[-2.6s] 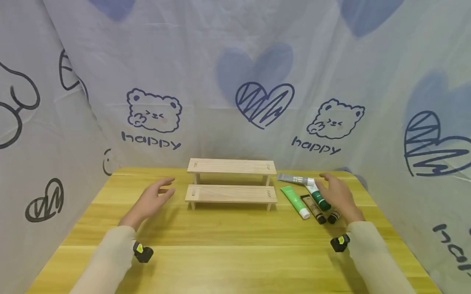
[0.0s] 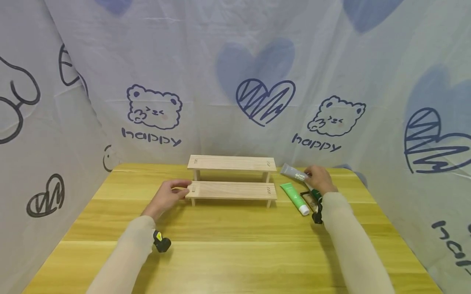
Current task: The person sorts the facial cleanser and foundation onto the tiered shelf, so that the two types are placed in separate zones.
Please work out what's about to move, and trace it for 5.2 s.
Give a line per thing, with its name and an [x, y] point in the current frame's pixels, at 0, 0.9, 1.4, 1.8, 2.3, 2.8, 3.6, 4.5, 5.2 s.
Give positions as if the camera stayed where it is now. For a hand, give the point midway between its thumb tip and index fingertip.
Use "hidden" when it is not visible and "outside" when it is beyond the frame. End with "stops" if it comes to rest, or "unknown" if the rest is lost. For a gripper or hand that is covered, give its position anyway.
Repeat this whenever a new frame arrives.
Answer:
gray facial cleanser tube: [294, 173] [305, 153] [300, 151] [291, 148] [280, 146] [265, 143] [239, 143] [218, 146] [211, 145]
right hand: [300, 175] [306, 162] [300, 158] [290, 156] [278, 154] [263, 151] [238, 151] [220, 153] [213, 153]

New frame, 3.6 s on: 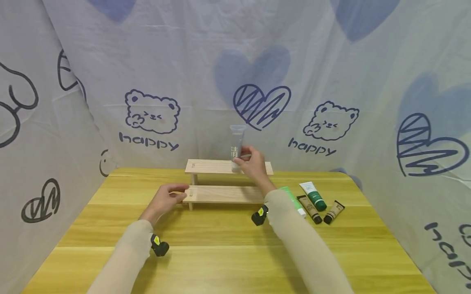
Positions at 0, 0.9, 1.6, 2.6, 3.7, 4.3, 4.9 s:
gray facial cleanser tube: [236, 147] [216, 149] [208, 148] stops
right hand: [236, 155] [217, 157] [210, 156] [212, 156] [266, 143] [282, 159] [288, 178]

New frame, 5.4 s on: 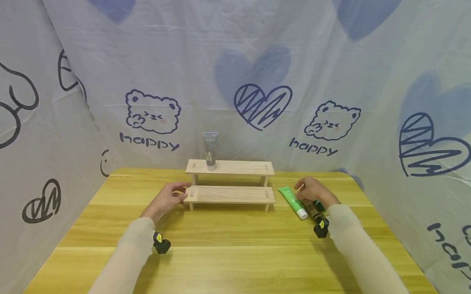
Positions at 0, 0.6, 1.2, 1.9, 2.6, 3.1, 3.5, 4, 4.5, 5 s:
light green facial cleanser tube: [293, 202] [293, 202] [291, 201] [295, 189] [294, 165] [287, 153] [279, 150] [266, 150] [250, 148] [239, 149]
right hand: [291, 191] [290, 197] [288, 199] [291, 188] [291, 166] [285, 156] [278, 153] [265, 152] [250, 151] [239, 152]

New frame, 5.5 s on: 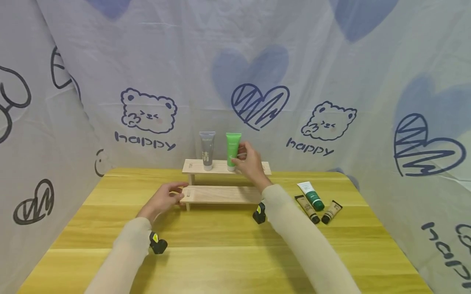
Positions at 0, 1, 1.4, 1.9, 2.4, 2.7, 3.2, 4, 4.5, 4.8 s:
white and dark green cleanser tube: [311, 196] [311, 196] [311, 196] [311, 196] [311, 196] [311, 196] [311, 196] [310, 194] [309, 181] [302, 171]
right hand: [232, 154] [259, 149] [286, 152] [302, 164] [308, 177] [311, 182] [311, 190] [307, 193] [306, 181] [299, 172]

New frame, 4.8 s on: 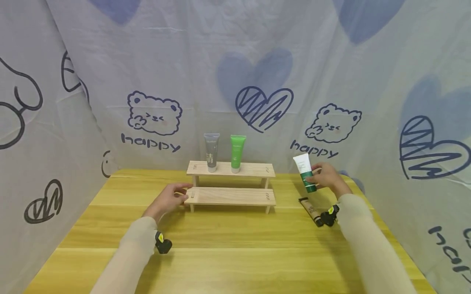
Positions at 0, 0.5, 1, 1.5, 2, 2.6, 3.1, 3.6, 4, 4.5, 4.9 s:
white and dark green cleanser tube: [305, 173] [291, 161] [279, 152] [267, 152] [262, 152] stops
right hand: [303, 174] [289, 163] [278, 155] [267, 154] [263, 154] [260, 154] [261, 155] [262, 156] [261, 157] [272, 157] [289, 165]

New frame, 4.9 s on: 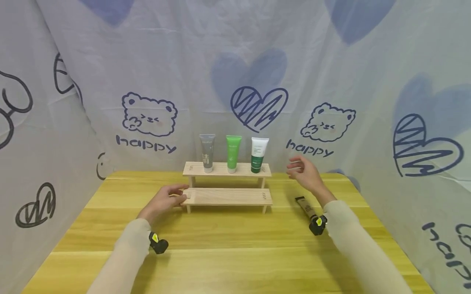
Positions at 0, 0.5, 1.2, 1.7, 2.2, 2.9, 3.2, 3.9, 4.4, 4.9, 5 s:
beige foundation tube with black cap: [307, 209] [307, 209] [307, 209] [304, 208] [298, 211] [297, 206] [293, 195] [282, 183] [272, 180] [264, 180] [263, 179]
right hand: [285, 165] [296, 179] [305, 201] [302, 205] [295, 209] [294, 206] [291, 198] [280, 186] [269, 184] [260, 182] [258, 181]

